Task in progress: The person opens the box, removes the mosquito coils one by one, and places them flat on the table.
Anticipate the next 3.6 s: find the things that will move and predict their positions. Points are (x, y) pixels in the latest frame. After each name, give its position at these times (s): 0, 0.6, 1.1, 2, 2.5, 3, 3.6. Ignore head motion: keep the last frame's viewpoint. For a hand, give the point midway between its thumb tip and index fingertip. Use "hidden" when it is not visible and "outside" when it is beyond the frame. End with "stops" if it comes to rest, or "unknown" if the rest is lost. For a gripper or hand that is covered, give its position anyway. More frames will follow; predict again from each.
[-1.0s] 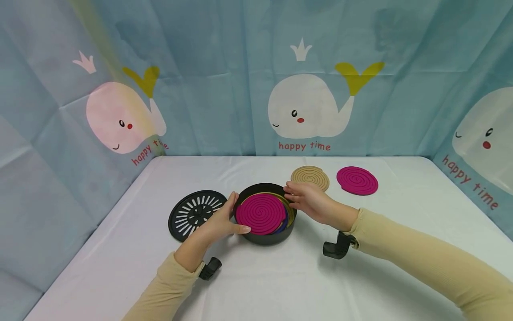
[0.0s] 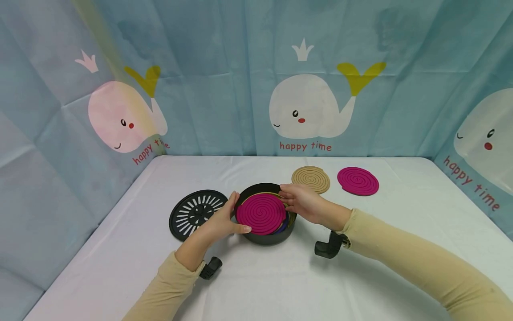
magenta mosquito coil: (261, 214) (262, 213) (261, 210) (256, 207) (261, 206) (282, 201) (305, 195)
right hand: (278, 187) (278, 188) (273, 189) (253, 211) (262, 208) (287, 198) (311, 191)

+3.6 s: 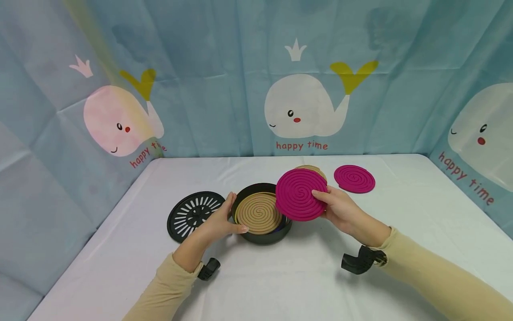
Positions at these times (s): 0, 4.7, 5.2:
magenta mosquito coil: (301, 194) (402, 179) (402, 179)

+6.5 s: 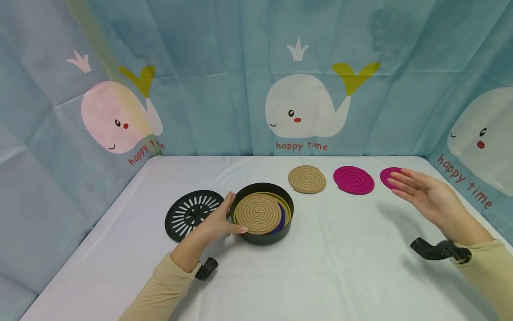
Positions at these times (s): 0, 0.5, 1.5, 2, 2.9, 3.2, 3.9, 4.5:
right hand: (405, 171) (384, 175) (330, 189) (309, 192) (280, 193) (275, 194) (270, 193) (268, 192)

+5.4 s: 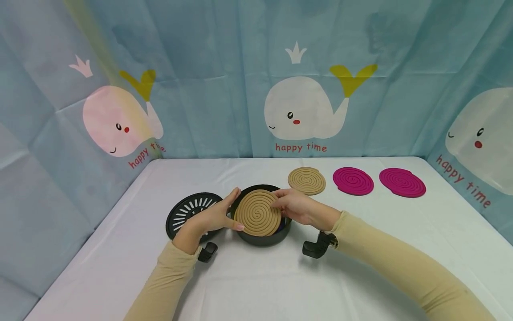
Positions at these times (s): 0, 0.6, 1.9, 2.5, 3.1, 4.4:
tan mosquito coil: (258, 213) (260, 212) (309, 199) (328, 209) (322, 219) (316, 219)
right hand: (263, 202) (267, 205) (314, 186) (329, 192) (320, 202) (322, 188)

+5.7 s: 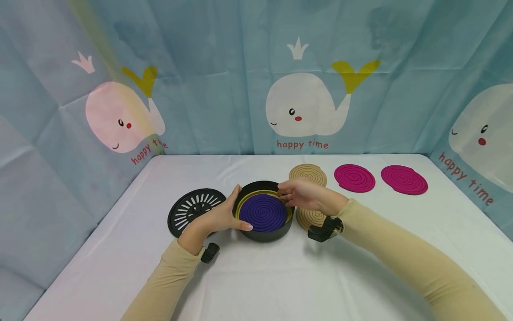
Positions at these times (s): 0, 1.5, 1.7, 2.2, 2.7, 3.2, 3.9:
purple mosquito coil: (263, 212) (263, 211) (261, 209) (260, 208) (260, 208) (270, 204) (307, 201)
right hand: (276, 187) (271, 186) (272, 185) (267, 189) (264, 196) (279, 192) (317, 187)

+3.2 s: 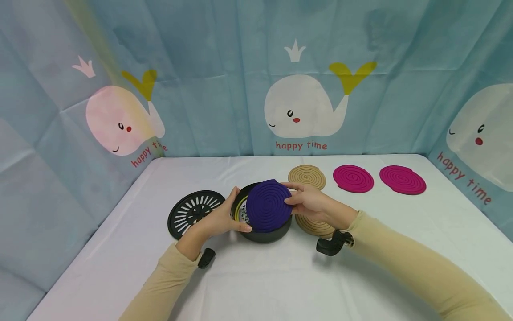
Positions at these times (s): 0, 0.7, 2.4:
purple mosquito coil: (269, 205) (305, 202) hidden
right hand: (278, 193) (315, 188) unknown

